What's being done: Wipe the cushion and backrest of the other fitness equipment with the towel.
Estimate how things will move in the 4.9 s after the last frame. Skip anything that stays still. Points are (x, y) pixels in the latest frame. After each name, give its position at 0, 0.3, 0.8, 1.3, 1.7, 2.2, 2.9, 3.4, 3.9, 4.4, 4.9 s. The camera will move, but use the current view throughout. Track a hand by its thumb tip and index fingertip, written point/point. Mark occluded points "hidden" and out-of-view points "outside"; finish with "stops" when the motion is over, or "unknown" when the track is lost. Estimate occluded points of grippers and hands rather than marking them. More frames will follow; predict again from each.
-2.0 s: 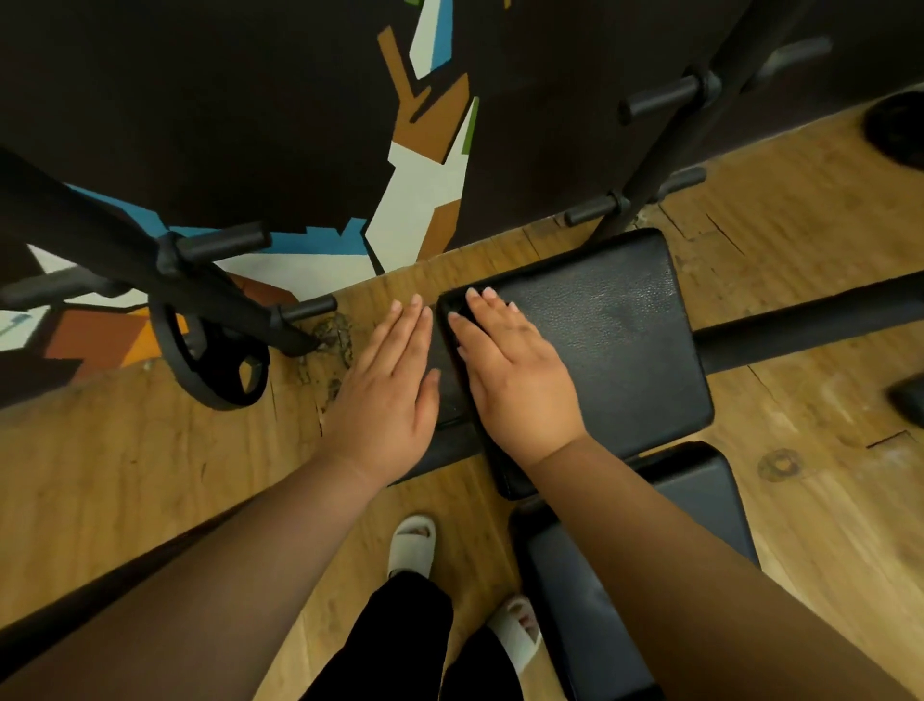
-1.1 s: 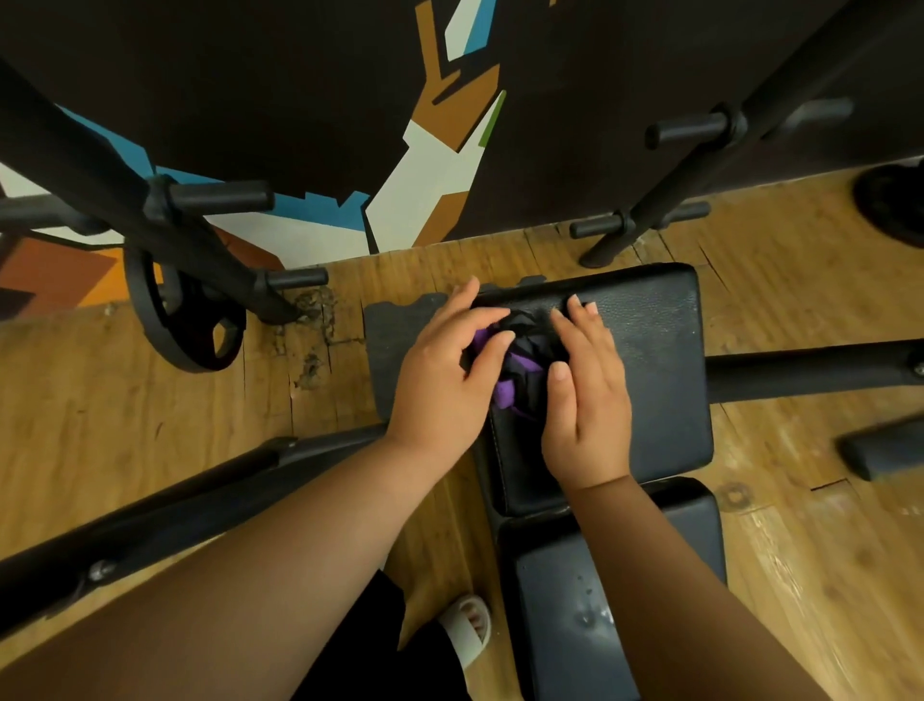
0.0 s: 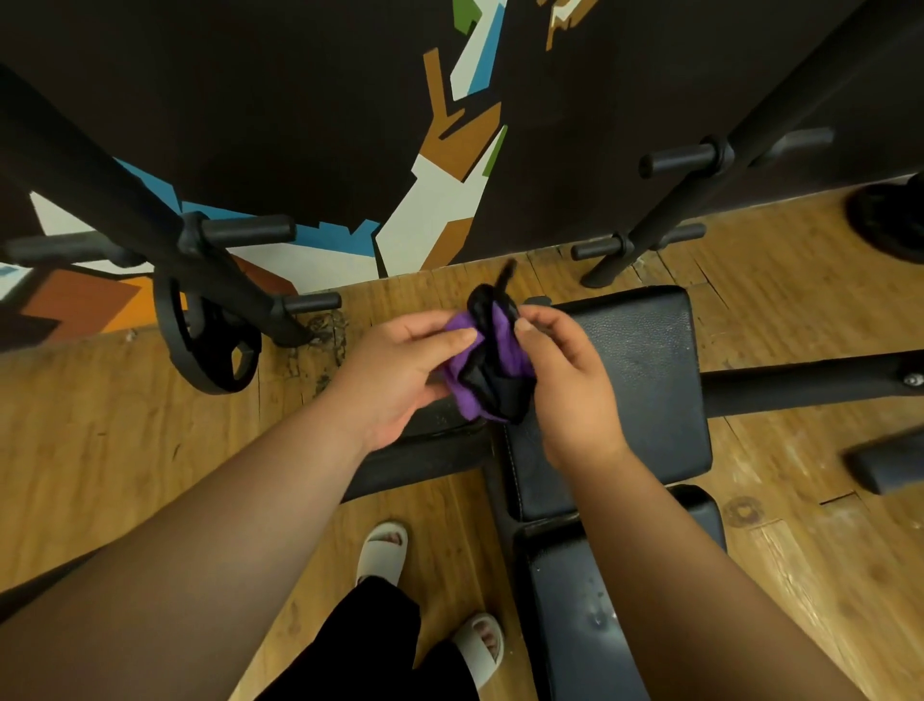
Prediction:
purple and black towel: (491, 357) (471, 362) (456, 355) (467, 337) (475, 345) (448, 347) (465, 339) (464, 351) (469, 357) (467, 356) (463, 379)
left hand: (475, 339)/(487, 320) (451, 344)/(461, 318) (433, 290)/(462, 312) (459, 326)/(470, 305) (461, 315)/(447, 297) (428, 330)/(424, 289) (463, 313)/(472, 308) (478, 334)/(484, 338) (483, 339)/(484, 336) (484, 331)/(483, 336) (468, 355)/(478, 369)
right hand: (507, 324)/(503, 310) (494, 320)/(488, 311) (518, 332)/(466, 348) (482, 339)/(489, 329) (529, 342)/(540, 304) (528, 349)/(538, 308) (523, 350)/(538, 307) (525, 351)/(539, 307) (527, 352)/(539, 307) (525, 356)/(536, 309) (523, 359)/(529, 313)

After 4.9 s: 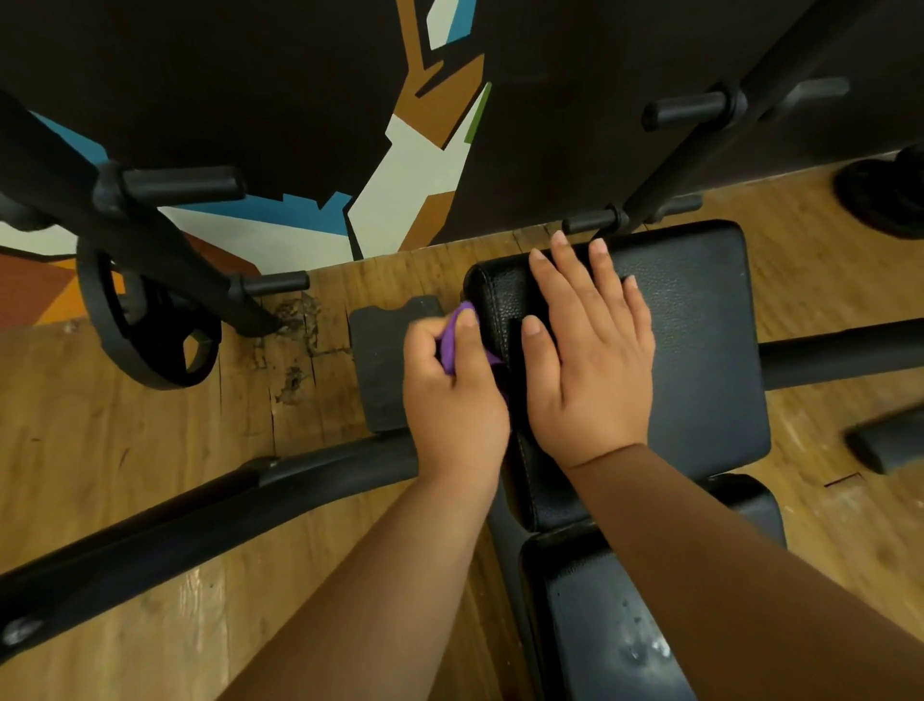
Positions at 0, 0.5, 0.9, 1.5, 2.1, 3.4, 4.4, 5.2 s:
purple and black towel: (455, 341) (439, 301) (438, 314) (444, 326) (491, 361) (467, 372) (455, 370) (461, 375)
left hand: (461, 307)/(476, 326) (451, 271)/(475, 284) (459, 283)/(489, 285) (453, 285)/(472, 296) (508, 342)/(506, 336) (465, 341)/(476, 342) (467, 353)/(481, 355) (462, 365)/(487, 366)
right hand: (538, 309)/(542, 250) (540, 311)/(542, 250) (540, 310)/(542, 249) (539, 310)/(544, 250) (542, 319)/(540, 252) (539, 387)/(541, 317) (531, 390)/(539, 317) (530, 393)/(539, 319)

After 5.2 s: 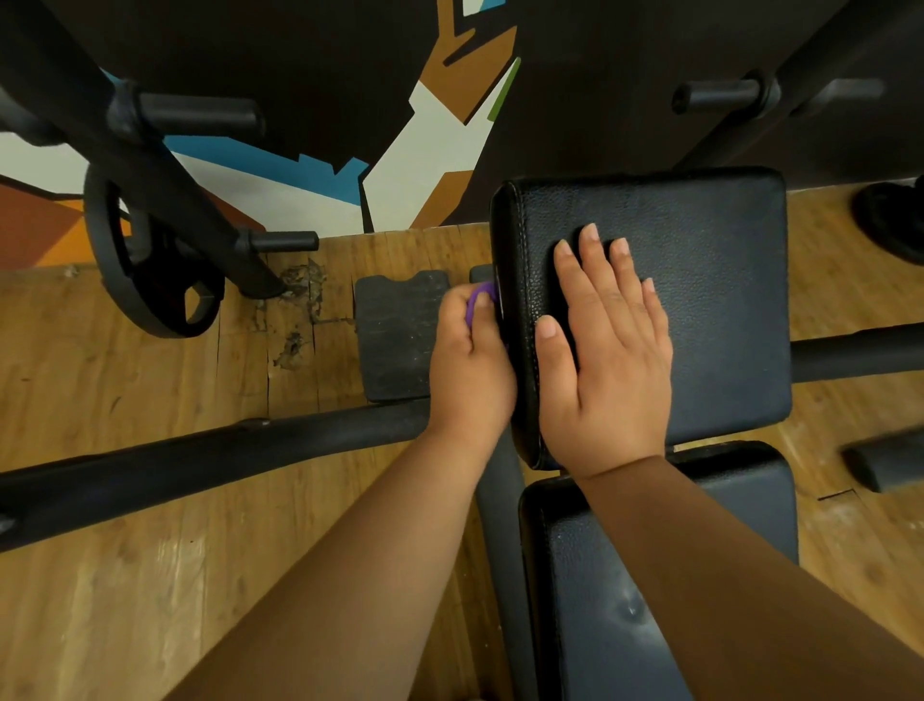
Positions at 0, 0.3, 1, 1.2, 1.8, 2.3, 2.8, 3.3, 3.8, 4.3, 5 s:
purple and black towel: (478, 301) (490, 325) (508, 322) (512, 361) (484, 339) (485, 371) (481, 331) (488, 393) (497, 389) (500, 385) (499, 374)
left hand: (480, 290)/(507, 293) (500, 312)/(504, 295) (514, 317)/(519, 296) (521, 351)/(525, 330) (493, 324)/(507, 319) (493, 345)/(512, 350) (493, 319)/(508, 318) (496, 375)/(517, 379) (510, 371)/(521, 360) (517, 381)/(514, 363) (515, 373)/(515, 354)
right hand: (553, 312)/(568, 241) (566, 313)/(570, 242) (586, 350)/(568, 284) (580, 352)/(567, 284) (574, 356)/(569, 286) (570, 360)/(571, 286) (570, 362)/(570, 287) (568, 363)/(570, 289) (559, 364)/(570, 287) (569, 403)/(577, 329) (573, 406)/(582, 332)

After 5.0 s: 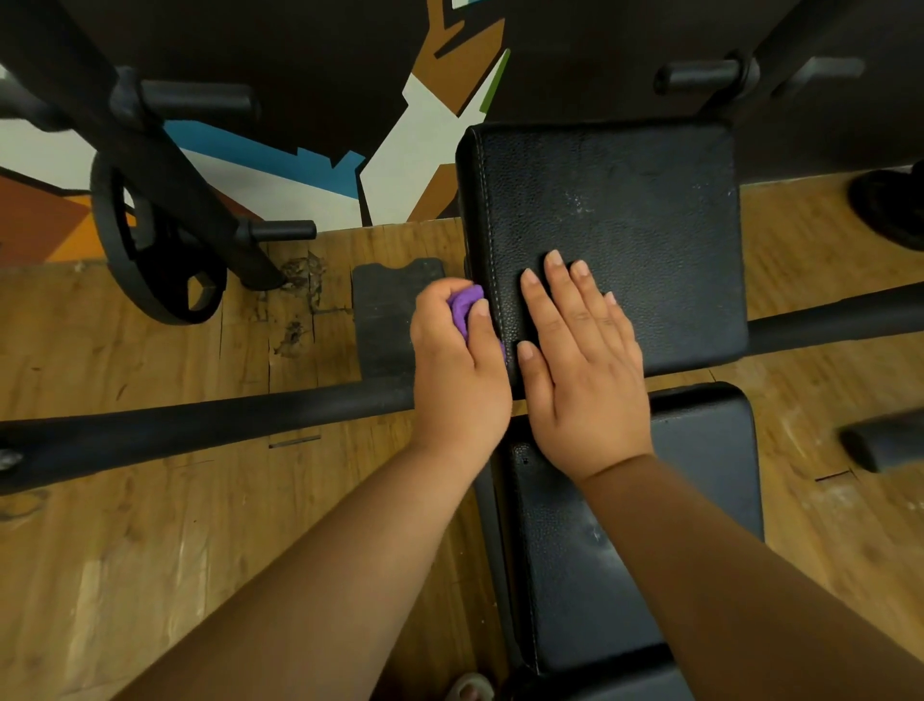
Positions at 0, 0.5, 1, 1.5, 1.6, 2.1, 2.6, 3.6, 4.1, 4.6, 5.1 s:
purple and black towel: (463, 308) (479, 389) (496, 464) (533, 448) (538, 454) (577, 506) (610, 443) (629, 428) (562, 461) (639, 422) (611, 430)
left hand: (479, 307)/(477, 289) (491, 381)/(489, 352) (512, 464)/(508, 429) (553, 473)/(538, 402) (542, 480)/(519, 407) (530, 466)/(538, 411) (531, 446)/(540, 410) (518, 448)/(539, 412) (527, 453)/(553, 415) (560, 424)/(600, 357) (556, 421)/(598, 359)
right hand: (532, 335)/(539, 267) (531, 342)/(540, 278) (564, 456)/(581, 388) (572, 464)/(585, 395) (603, 472)/(615, 404) (575, 505)/(599, 440) (587, 469)/(607, 422) (627, 457)/(622, 412) (566, 463)/(580, 420) (639, 432)/(654, 398) (611, 436)/(628, 402)

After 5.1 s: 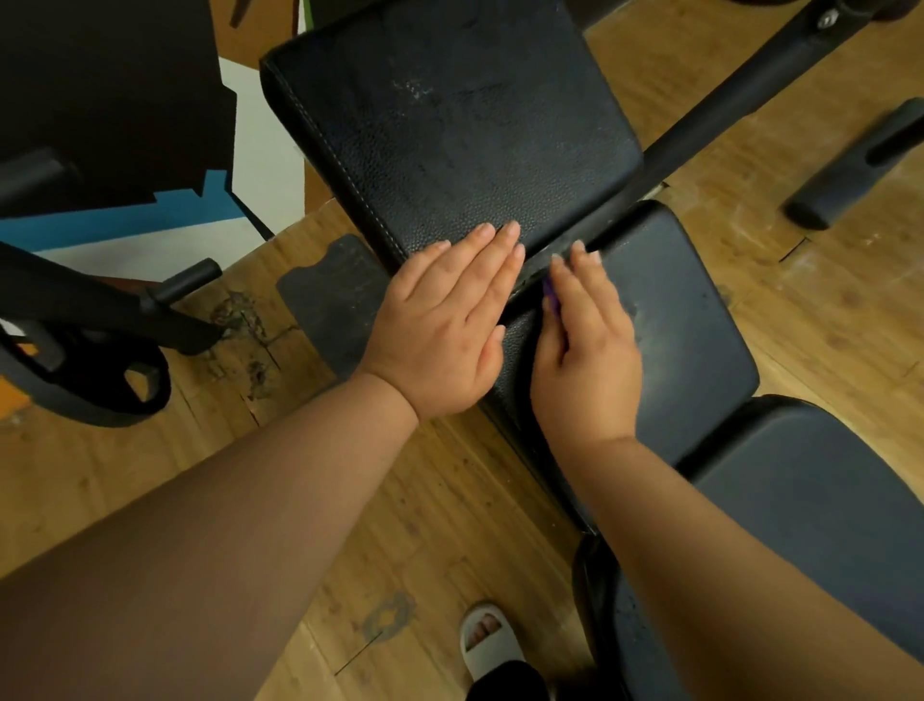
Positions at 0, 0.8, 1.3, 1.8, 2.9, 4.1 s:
purple and black towel: (552, 295) (543, 326) (588, 322) (594, 271) (624, 258) (646, 259)
left hand: (497, 311)/(507, 234) (494, 312)/(506, 236) (567, 286)/(542, 203) (567, 288)/(545, 210) (576, 301)/(581, 240) (614, 285)/(614, 224)
right hand: (553, 300)/(556, 261) (550, 332)/(549, 292) (601, 329)/(598, 287) (607, 275)/(600, 239) (639, 259)/(630, 221) (664, 260)/(652, 224)

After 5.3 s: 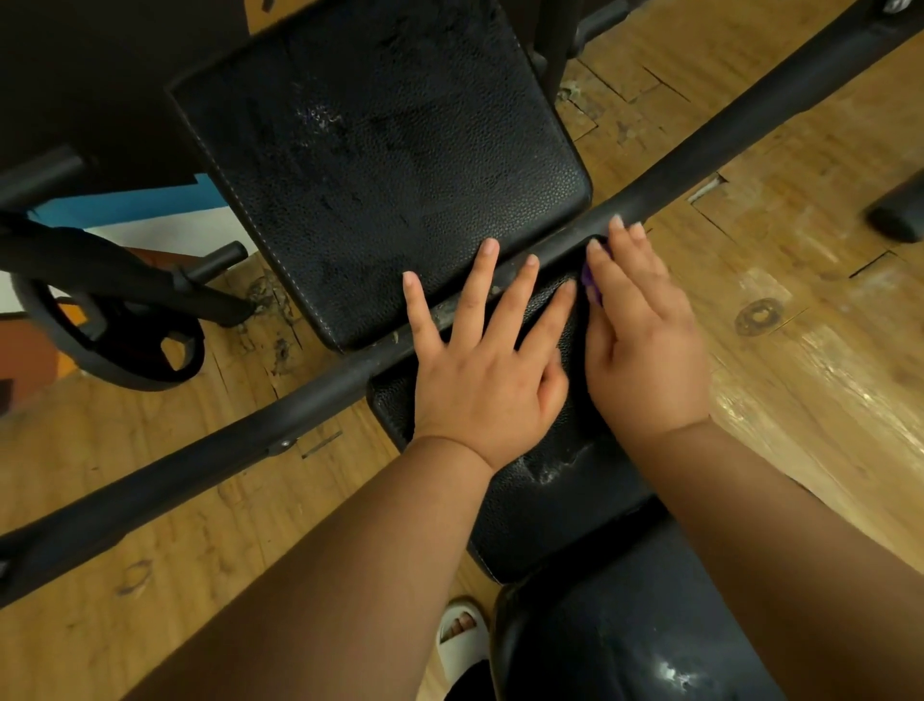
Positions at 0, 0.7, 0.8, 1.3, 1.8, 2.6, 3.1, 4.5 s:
purple and black towel: (589, 282) (589, 361) (589, 352) (600, 340) (608, 351) (617, 374) (615, 402) (611, 426)
left hand: (542, 347)/(555, 286) (541, 343)/(555, 285) (540, 343)/(556, 286) (542, 370)/(541, 299) (538, 403)/(539, 332) (536, 409)/(551, 341) (544, 412)/(570, 355) (541, 413)/(567, 357)
right hand: (602, 290)/(601, 245) (602, 368)/(598, 316) (602, 358)/(598, 308) (611, 348)/(608, 301) (622, 368)/(623, 316) (627, 392)/(632, 341) (632, 421)/(631, 367) (611, 451)/(637, 393)

